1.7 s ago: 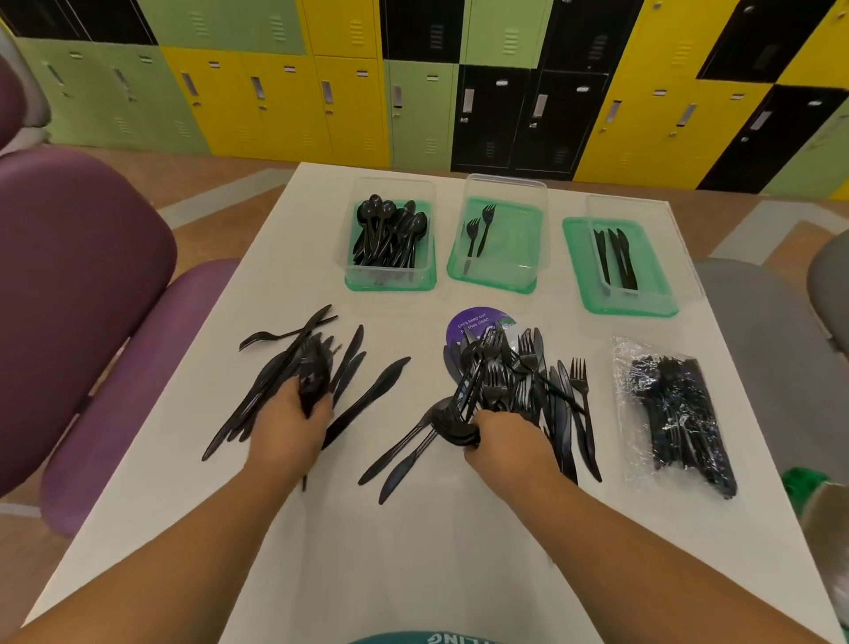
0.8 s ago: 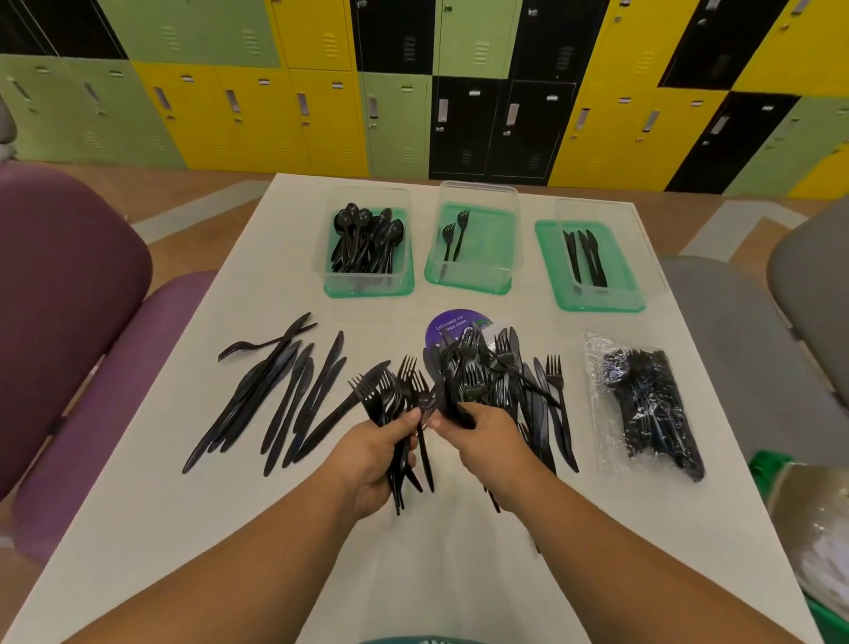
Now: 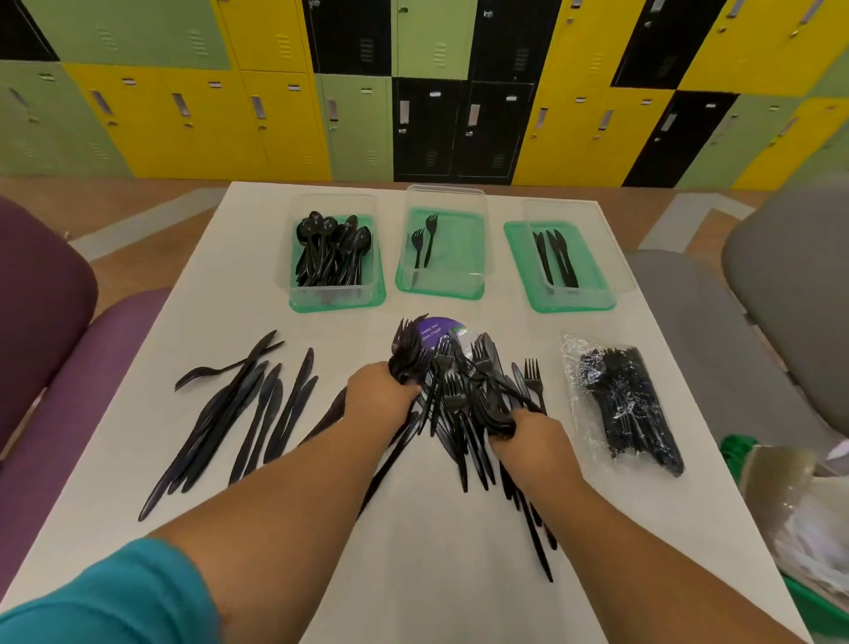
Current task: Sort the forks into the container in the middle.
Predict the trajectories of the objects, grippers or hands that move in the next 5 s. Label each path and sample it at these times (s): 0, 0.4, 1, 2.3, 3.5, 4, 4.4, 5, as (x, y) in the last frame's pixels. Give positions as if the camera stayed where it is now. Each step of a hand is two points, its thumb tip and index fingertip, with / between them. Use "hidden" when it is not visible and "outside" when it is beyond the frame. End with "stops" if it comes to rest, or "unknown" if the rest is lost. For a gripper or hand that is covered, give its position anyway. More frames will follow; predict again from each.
bunch of black plastic forks: (405, 361) (420, 366) (421, 362) (415, 359) (443, 420) (461, 440) (418, 361) (434, 357)
bunch of black plastic forks: (496, 417) (497, 403) (481, 406) (504, 366) (505, 403) (521, 402) (555, 417) (505, 473)
left hand: (416, 379)/(404, 384) (427, 381)/(413, 390) (418, 386)/(413, 397) (434, 370)/(425, 380) (473, 441)/(474, 447) (487, 479)/(477, 479) (426, 371)/(419, 375) (437, 376)/(427, 385)
right hand: (494, 429)/(498, 431) (490, 417)/(488, 409) (471, 413)/(479, 431) (500, 377)/(508, 380) (467, 378)/(464, 393) (482, 383)/(494, 394) (539, 406)/(527, 412) (497, 500)/(509, 499)

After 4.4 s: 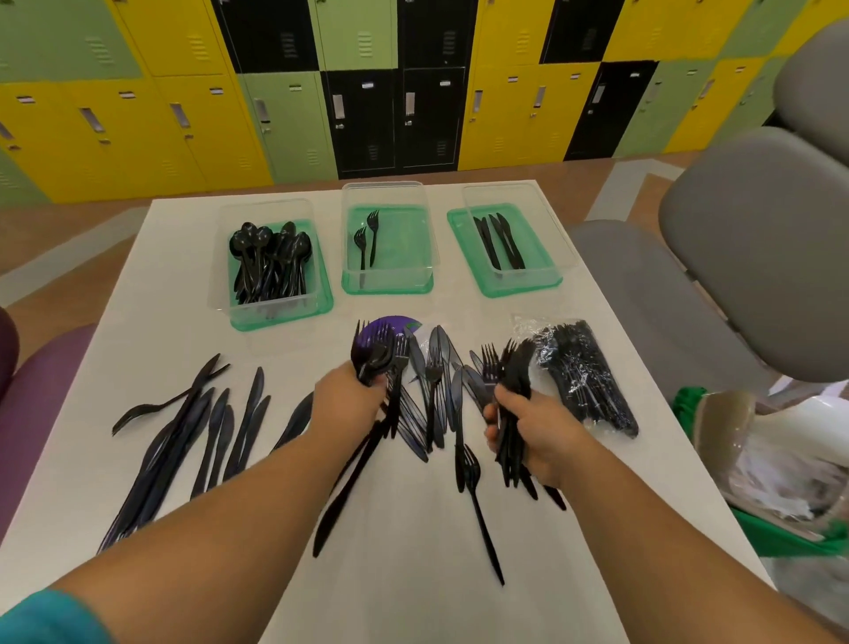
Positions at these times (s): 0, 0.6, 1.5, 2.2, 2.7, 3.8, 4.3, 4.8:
bunch of black plastic forks: (371, 365) (388, 358) (409, 374) (360, 372) (318, 264) (15, 300) (130, 333) (260, 336)
bunch of black plastic forks: (512, 401) (472, 463) (505, 370) (472, 342) (392, 264) (150, 407) (244, 328) (327, 322)
single black plastic fork: (165, 404) (165, 404) (165, 404) (165, 404) (165, 404) (147, 422) (216, 333) hidden
left hand: (380, 374)/(375, 379) (394, 377)/(385, 387) (414, 386)/(408, 399) (370, 380)/(375, 392) (335, 266)/(335, 276) (44, 293)/(46, 316) (163, 336)/(154, 347) (297, 334)/(302, 338)
right hand: (496, 392)/(485, 400) (466, 491)/(479, 488) (490, 385)/(497, 394) (481, 366)/(486, 381) (379, 291)/(386, 291) (191, 397)/(190, 395) (230, 355)/(241, 355) (296, 342)/(306, 350)

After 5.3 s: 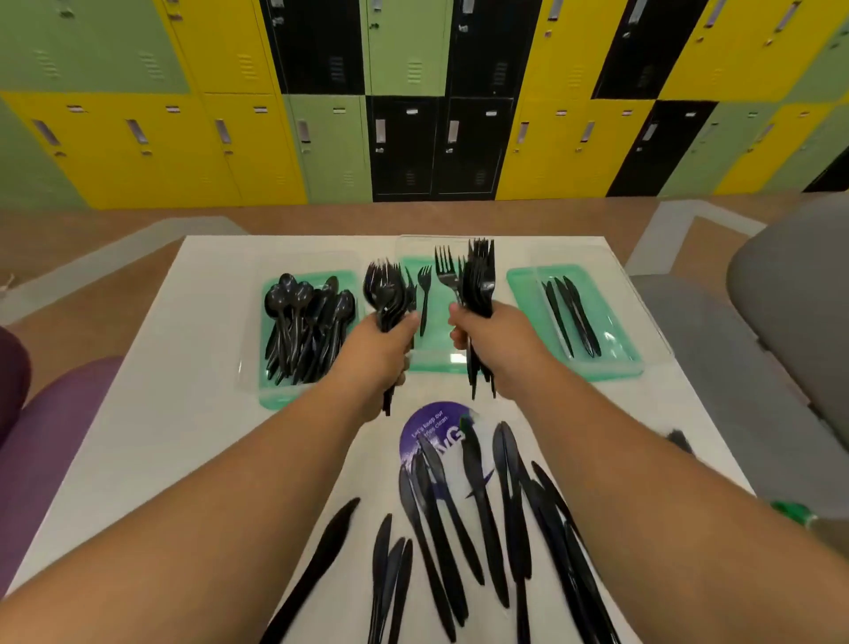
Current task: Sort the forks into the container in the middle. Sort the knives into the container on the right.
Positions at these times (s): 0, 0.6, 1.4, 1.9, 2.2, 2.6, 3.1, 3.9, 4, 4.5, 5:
bunch of black plastic forks: (389, 308) (430, 293) (425, 310) stops
bunch of black plastic knives: (313, 571) (313, 571) (313, 571) (275, 564) (301, 559) (315, 559) (285, 540) (241, 532) (246, 531) (263, 530) (301, 519)
bunch of black plastic knives: (494, 518) (494, 518) (494, 518) (411, 597) (402, 605) (406, 592) (410, 581) (454, 509) (474, 506) (437, 494) (436, 511)
left hand: (417, 313)/(416, 326) (436, 312)/(435, 315) (369, 399)/(392, 396) (321, 582)/(317, 557) (297, 597)/(297, 607) (294, 605)/(304, 609) (242, 596)/(263, 571) (230, 596)/(179, 576) (226, 596)/(182, 579) (238, 580)/(219, 571) (264, 562)/(255, 547)
right hand: (451, 305)/(449, 319) (454, 311)/(454, 312) (460, 401)/(451, 398) (348, 622)/(397, 637) (383, 612)/(390, 637) (381, 621)/(385, 639) (393, 600)/(398, 621) (454, 559)/(445, 540) (465, 546)/(457, 535) (425, 534)/(449, 508) (439, 554)/(451, 528)

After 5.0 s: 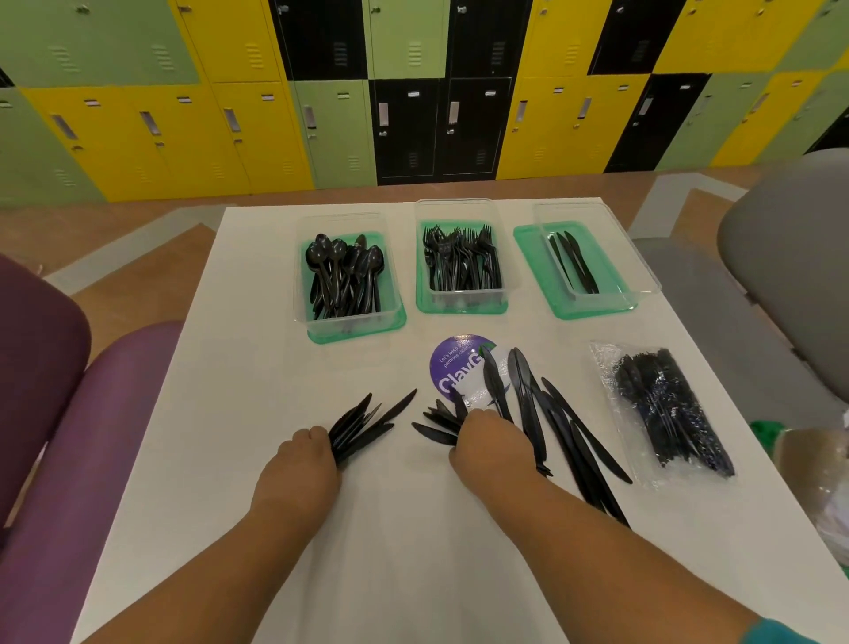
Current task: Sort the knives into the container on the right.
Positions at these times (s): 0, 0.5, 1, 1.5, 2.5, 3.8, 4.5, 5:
bunch of black plastic knives: (348, 436) (377, 420) (447, 394) (498, 383) (472, 391) (412, 392) (446, 400) (429, 417)
bunch of black plastic knives: (460, 429) (496, 413) (577, 419) (564, 421) (538, 417) (521, 411) (531, 389) (541, 351)
left hand: (327, 454)/(318, 445) (361, 439)/(360, 439) (441, 407)/(438, 413) (512, 407)/(483, 397) (459, 418)/(447, 404) (451, 395)/(424, 408) (479, 417)/(464, 425) (461, 407)/(457, 431)
right hand: (467, 448)/(476, 432) (484, 404)/(492, 410) (552, 423)/(588, 421) (539, 439)/(585, 411) (548, 437)/(552, 439) (504, 406)/(505, 401) (515, 380)/(515, 377) (524, 330)/(523, 337)

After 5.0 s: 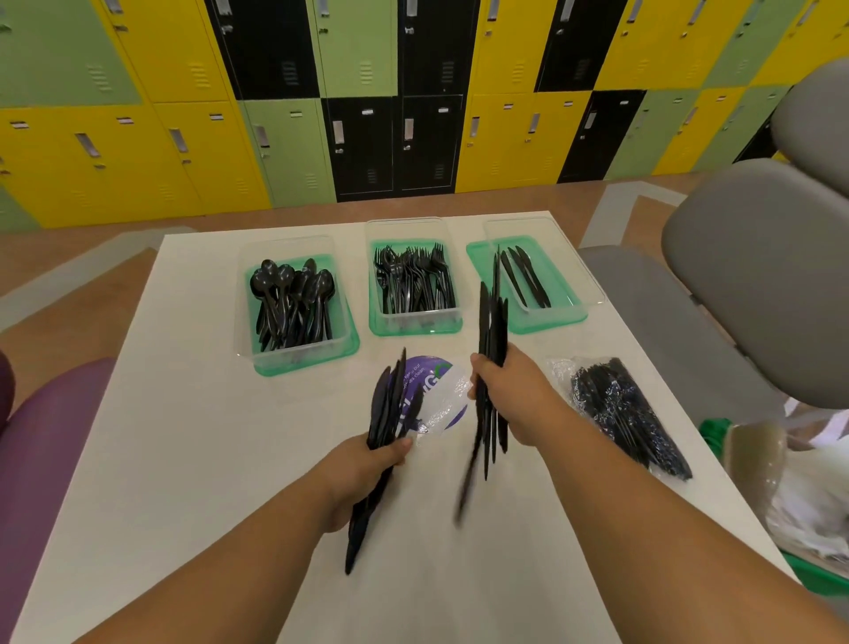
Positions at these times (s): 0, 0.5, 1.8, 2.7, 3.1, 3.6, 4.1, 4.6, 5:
bunch of black plastic knives: (379, 451) (412, 450) (373, 367) (430, 427) (437, 407) (480, 331) (527, 257) (515, 276) (511, 277)
bunch of black plastic knives: (492, 372) (477, 368) (386, 380) (442, 421) (449, 405) (493, 326) (541, 252) (535, 269) (533, 269)
left hand: (415, 436)/(412, 461) (444, 444)/(440, 448) (399, 351)/(400, 357) (473, 438)/(472, 424) (475, 380)/(475, 386) (519, 315)/(507, 318) (563, 237)/(567, 247) (530, 264)/(524, 267) (528, 261)/(522, 274)
right hand: (474, 352)/(473, 359) (460, 347)/(459, 355) (442, 389)/(415, 402) (424, 261)/(405, 300) (480, 278)/(467, 298) (522, 362)/(481, 362) (542, 249)/(538, 247) (539, 276)/(535, 273) (533, 280)/(535, 261)

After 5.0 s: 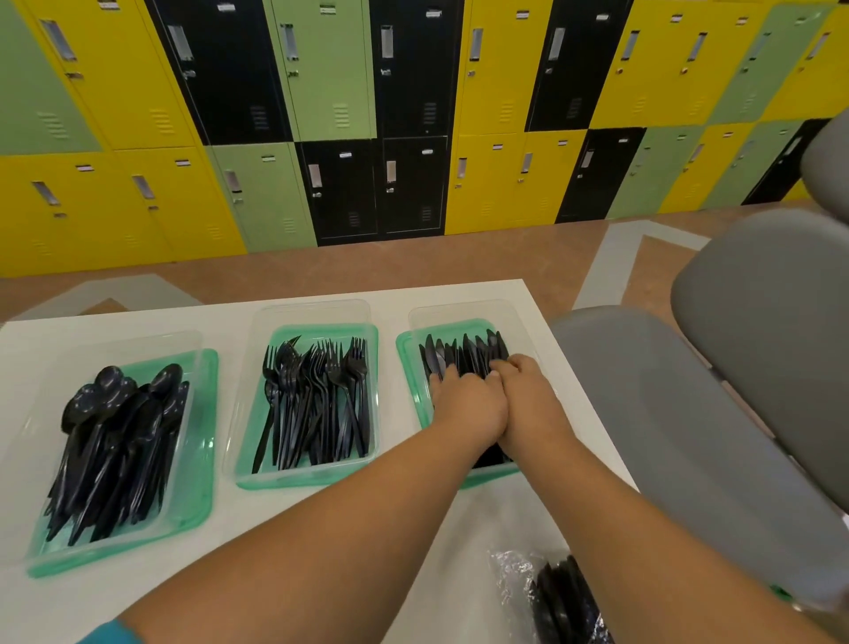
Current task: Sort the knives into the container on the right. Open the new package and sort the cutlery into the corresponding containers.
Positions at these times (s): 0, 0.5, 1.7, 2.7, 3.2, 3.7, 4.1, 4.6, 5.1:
clear plastic bag of black cutlery: (557, 600) (557, 600) outside outside outside outside hidden hidden hidden
left hand: (475, 369)/(474, 380) (420, 413)/(428, 376) outside outside outside outside outside outside outside
right hand: (483, 395)/(490, 364) (474, 455)/(469, 427) outside/(609, 589) outside outside outside outside outside outside

